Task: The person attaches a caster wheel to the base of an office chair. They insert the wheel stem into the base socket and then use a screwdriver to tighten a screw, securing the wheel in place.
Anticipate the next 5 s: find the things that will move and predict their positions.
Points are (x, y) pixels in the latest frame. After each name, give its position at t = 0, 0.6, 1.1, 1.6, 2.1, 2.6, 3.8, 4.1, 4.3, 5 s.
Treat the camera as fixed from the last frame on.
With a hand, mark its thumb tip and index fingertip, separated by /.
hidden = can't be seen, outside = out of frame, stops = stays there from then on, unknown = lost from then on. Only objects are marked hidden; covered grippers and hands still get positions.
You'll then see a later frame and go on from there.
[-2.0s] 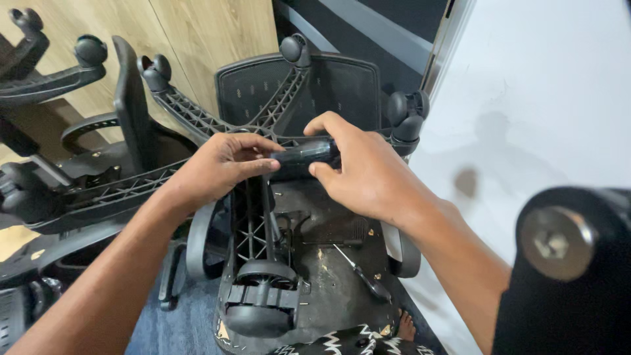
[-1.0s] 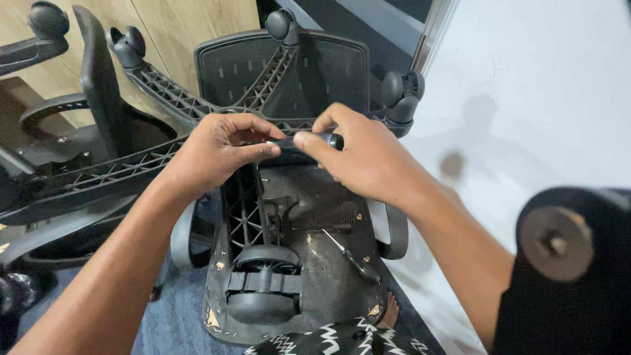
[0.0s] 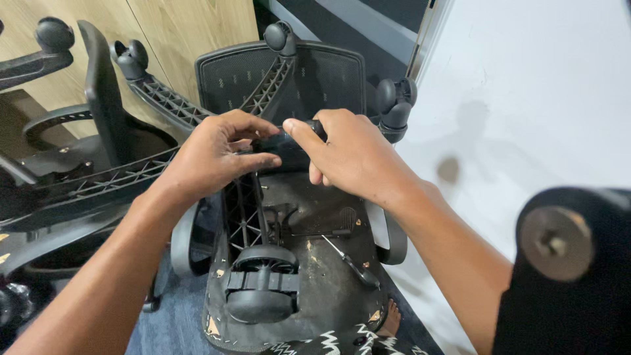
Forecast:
large black-handled screwdriver: (289, 137) (288, 140) (291, 132) (287, 135) (285, 136) (287, 127) (277, 134) (271, 138) stops
left hand: (276, 161)/(275, 135) (283, 161)/(282, 136) (274, 163)/(278, 134) (273, 157)/(275, 131) (267, 149)/(270, 137) (268, 147)/(274, 137) (262, 153)/(263, 138) (262, 156)/(261, 139) (258, 156)/(262, 138) (261, 155)/(258, 133)
right hand: (289, 129)/(315, 159) (289, 129)/(315, 160) (290, 138)/(302, 141) (291, 139)/(296, 120) (287, 146)/(288, 118) (279, 140)/(293, 103) (283, 149)/(281, 118) (279, 137)/(308, 157) (275, 155)/(269, 111) (279, 148)/(265, 111)

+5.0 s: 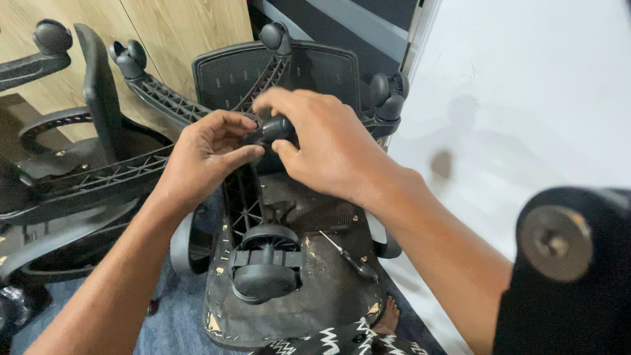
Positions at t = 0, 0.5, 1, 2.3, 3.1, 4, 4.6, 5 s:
large black-handled screwdriver: (266, 132) (256, 125) (261, 123) (255, 136) (330, 91) (341, 97) (346, 99) (334, 105)
left hand: (256, 151)/(253, 130) (249, 145)/(242, 128) (253, 151)/(252, 132) (253, 159)/(256, 135) (312, 124)/(307, 106) (335, 136)/(332, 94) (334, 124)/(326, 97) (319, 137)/(320, 121)
right hand: (274, 142)/(260, 106) (259, 144)/(249, 97) (259, 133)/(253, 92) (254, 141)/(257, 120) (329, 77)/(350, 85) (340, 93)/(361, 91) (339, 91)/(369, 96) (325, 103)/(374, 129)

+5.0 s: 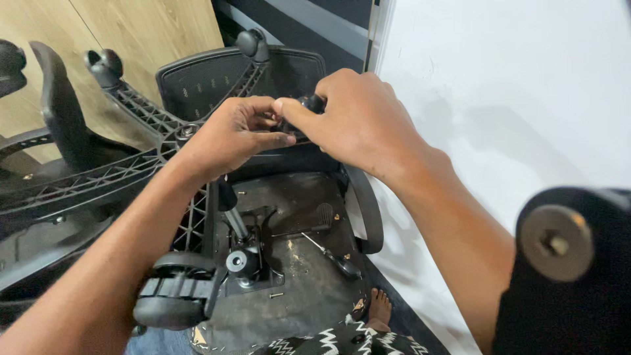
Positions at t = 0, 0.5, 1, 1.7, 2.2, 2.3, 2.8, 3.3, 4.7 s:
large black-handled screwdriver: (300, 110) (278, 111) (263, 110) (219, 117) (219, 116) (219, 116) (196, 156) (213, 158) (243, 207)
black five-arm chair base with casters: (190, 142) (190, 142) (190, 142) (190, 142) (179, 149) (184, 148) (186, 144) (194, 143) (194, 143)
left hand: (289, 143)/(289, 126) (271, 142)/(271, 129) (262, 143)/(265, 125) (237, 183)/(227, 139) (221, 264)/(186, 220) (215, 271)/(182, 206) (181, 265)/(160, 200) (159, 192)/(158, 181) (225, 181)/(238, 183)
right hand: (287, 109)/(340, 132) (258, 118)/(305, 118) (239, 126)/(280, 113) (205, 124)/(245, 114) (223, 78)/(254, 85) (223, 80)/(251, 86) (204, 142)/(209, 122) (224, 157)/(235, 143) (244, 210)/(240, 221)

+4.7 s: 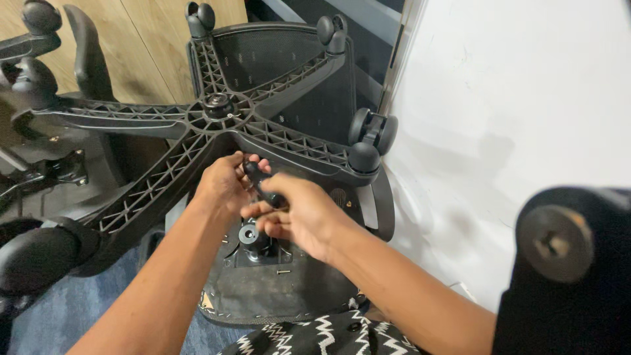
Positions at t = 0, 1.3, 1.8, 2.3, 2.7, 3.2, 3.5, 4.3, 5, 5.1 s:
large black-handled screwdriver: (259, 180) (274, 165) (269, 162) (268, 180) (265, 185) (269, 176) (269, 183) (271, 181) (269, 183) (272, 186)
right hand: (264, 180)/(258, 192) (284, 151)/(266, 170) (266, 166)/(290, 163) (253, 190)/(280, 164) (272, 171)/(265, 197) (275, 162)/(263, 191) (250, 202)/(285, 176) (275, 171)/(265, 184) (265, 196)/(277, 216) (263, 207)/(288, 185)

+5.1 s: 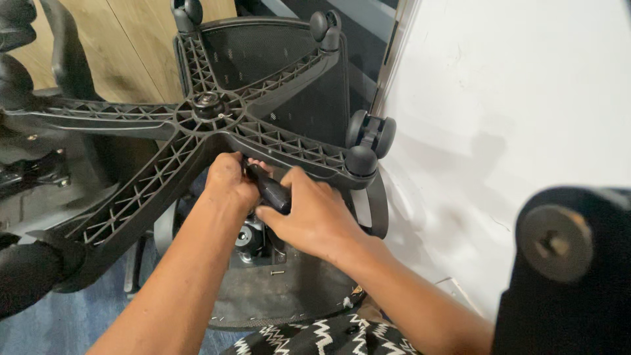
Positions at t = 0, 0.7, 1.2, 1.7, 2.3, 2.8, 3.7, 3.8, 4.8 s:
left hand: (241, 152)/(245, 154) (240, 152)/(246, 152) (236, 153)/(245, 147) (233, 149)/(248, 139) (242, 152)/(245, 145) (246, 153)/(250, 149) (238, 154)/(242, 147) stops
right hand: (259, 211)/(285, 188) (263, 215)/(289, 207) (263, 215)/(292, 192) (266, 214)/(287, 207) (270, 215)/(294, 203) (274, 184)/(266, 208) (274, 208)/(290, 205) (276, 198)/(283, 209) (289, 189)/(280, 212)

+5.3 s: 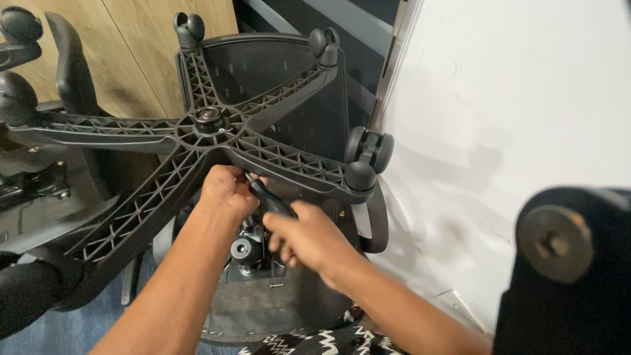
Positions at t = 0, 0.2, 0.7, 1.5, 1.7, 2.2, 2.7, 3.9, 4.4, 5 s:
large black-handled screwdriver: (267, 197) (265, 204) (265, 199) (264, 198) (267, 200) (266, 207) (274, 199) (281, 203) (283, 202) (286, 201)
right hand: (269, 220)/(273, 228) (274, 211)/(266, 237) (272, 197)/(258, 224) (276, 200)/(261, 226) (262, 223)/(285, 204) (267, 241)/(289, 222) (268, 220)/(280, 222) (288, 205)/(281, 220) (291, 212)/(290, 222) (289, 213)/(294, 219)

